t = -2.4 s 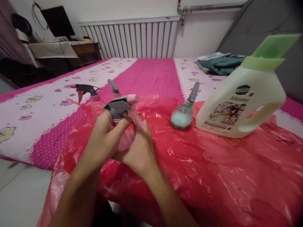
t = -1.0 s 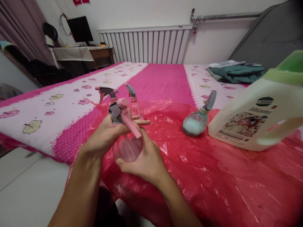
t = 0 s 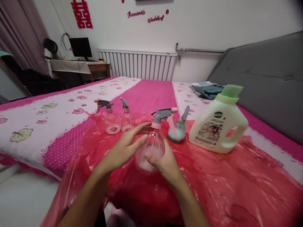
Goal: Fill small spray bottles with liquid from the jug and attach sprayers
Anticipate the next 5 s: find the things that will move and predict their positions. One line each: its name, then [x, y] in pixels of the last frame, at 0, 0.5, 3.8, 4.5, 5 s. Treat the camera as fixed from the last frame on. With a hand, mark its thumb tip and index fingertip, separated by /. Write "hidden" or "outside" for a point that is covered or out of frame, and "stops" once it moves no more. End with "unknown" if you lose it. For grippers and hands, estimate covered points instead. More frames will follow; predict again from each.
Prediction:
pink spray bottle: [151, 146] [178, 137] hidden [173, 143] [171, 145]
left hand: [150, 135]/[154, 123] [142, 151]/[143, 141] unknown
right hand: [143, 154]/[152, 135] [166, 138]/[181, 129] unknown

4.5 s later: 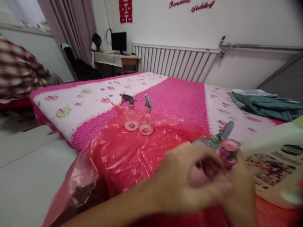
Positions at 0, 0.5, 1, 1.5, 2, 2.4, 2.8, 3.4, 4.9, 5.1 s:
pink spray bottle: [208, 172] [201, 170] [204, 169] [208, 168] [239, 172] [221, 176] [213, 176] [196, 163] [185, 141] [187, 144]
left hand: [232, 197]/[219, 172] [207, 203]/[198, 151] [191, 156]/[194, 142] [194, 161]/[199, 150] [191, 158]/[198, 149] [191, 156]/[200, 156] [189, 153]/[197, 151] [205, 190]/[199, 148] [190, 148]/[177, 131] [191, 151]/[178, 133]

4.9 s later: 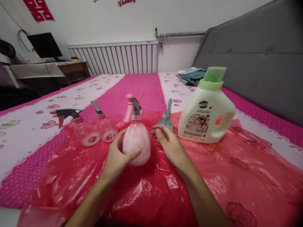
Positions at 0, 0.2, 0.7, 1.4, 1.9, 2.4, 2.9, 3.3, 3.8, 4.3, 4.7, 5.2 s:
pink spray bottle: [137, 137] [138, 139] [129, 138] [143, 139] [147, 140] [146, 140] [149, 144] [147, 142] [142, 141] [137, 143] [138, 144] [135, 140]
left hand: [136, 143]/[131, 130] [136, 146]/[132, 132] [127, 148]/[128, 131] [143, 154]/[139, 131] [116, 145]/[132, 129] [122, 142]/[132, 134] [115, 139]/[130, 136] [122, 138]/[133, 138] [144, 147]/[138, 131] [137, 143]/[135, 130] [139, 143]/[136, 130] [138, 146]/[128, 129]
right hand: [154, 128]/[151, 129] [152, 131]/[150, 131] [153, 139]/[151, 138] [139, 155]/[141, 133] [146, 144]/[145, 131] [141, 147]/[147, 131] [148, 146]/[146, 135] [141, 150]/[147, 132] [136, 154]/[145, 132] [140, 145]/[141, 134] [145, 138]/[143, 137] [129, 162]/[138, 138]

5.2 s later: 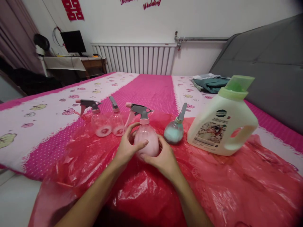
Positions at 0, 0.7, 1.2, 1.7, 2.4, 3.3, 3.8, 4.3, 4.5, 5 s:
pink spray bottle: [146, 136] [149, 135] [147, 138] [140, 135] [140, 138] [143, 144] [139, 142] [137, 141] [142, 146] [143, 142]
left hand: [150, 142]/[140, 125] [133, 130]/[145, 128] [155, 156]/[151, 134] [149, 146]/[142, 131] [148, 151]/[140, 132] [148, 151]/[142, 130] [138, 146]/[138, 129] [137, 152]/[135, 126] [145, 162]/[140, 129] [146, 162]/[144, 131]
right hand: [139, 156]/[148, 136] [144, 151]/[157, 134] [144, 158]/[153, 135] [176, 132]/[167, 128] [168, 134]/[157, 135] [166, 135]/[155, 137] [166, 135]/[156, 137] [162, 138]/[155, 138] stops

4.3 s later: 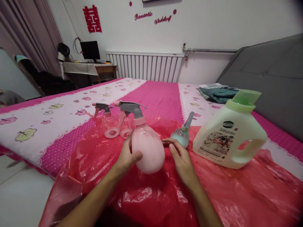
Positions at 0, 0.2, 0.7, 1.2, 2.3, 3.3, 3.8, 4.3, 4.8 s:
pink spray bottle: [146, 144] [151, 149] [152, 146] [153, 152] [157, 151] [159, 146] [157, 144] [158, 145] [151, 143]
left hand: [147, 154]/[144, 130] [154, 164]/[149, 133] [155, 164]/[152, 136] [155, 161]/[153, 133] [160, 157]/[160, 140] [162, 156]/[158, 137] [160, 153]/[152, 135] [161, 157]/[154, 137] [154, 150]/[148, 134]
right hand: [170, 143]/[163, 142] [169, 143]/[162, 143] [170, 143]/[163, 144] [168, 144]/[162, 146] [169, 144]/[162, 145] [162, 152]/[161, 141] [163, 147]/[158, 140] [162, 149]/[159, 141] [174, 144]/[163, 145]

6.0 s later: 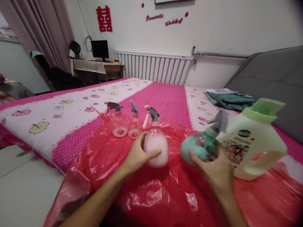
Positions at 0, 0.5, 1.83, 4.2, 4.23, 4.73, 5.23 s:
pink spray bottle: [156, 143] [160, 141] [154, 144] [153, 147] [151, 146] [150, 142] [150, 143]
teal spray bottle: [201, 146] [194, 147] [194, 148] [192, 147] [192, 147] [193, 145] [191, 146]
left hand: [162, 153]/[151, 134] [165, 151]/[155, 131] [162, 154]/[147, 132] [153, 152]/[151, 131] [154, 150]/[151, 131] [157, 147]/[148, 129] [153, 147]/[147, 129]
right hand: [191, 148]/[202, 139] [188, 149]/[197, 139] [187, 151]/[197, 137] [190, 150]/[192, 136] [191, 149]/[192, 136] [189, 149]/[195, 135] [189, 149]/[196, 136]

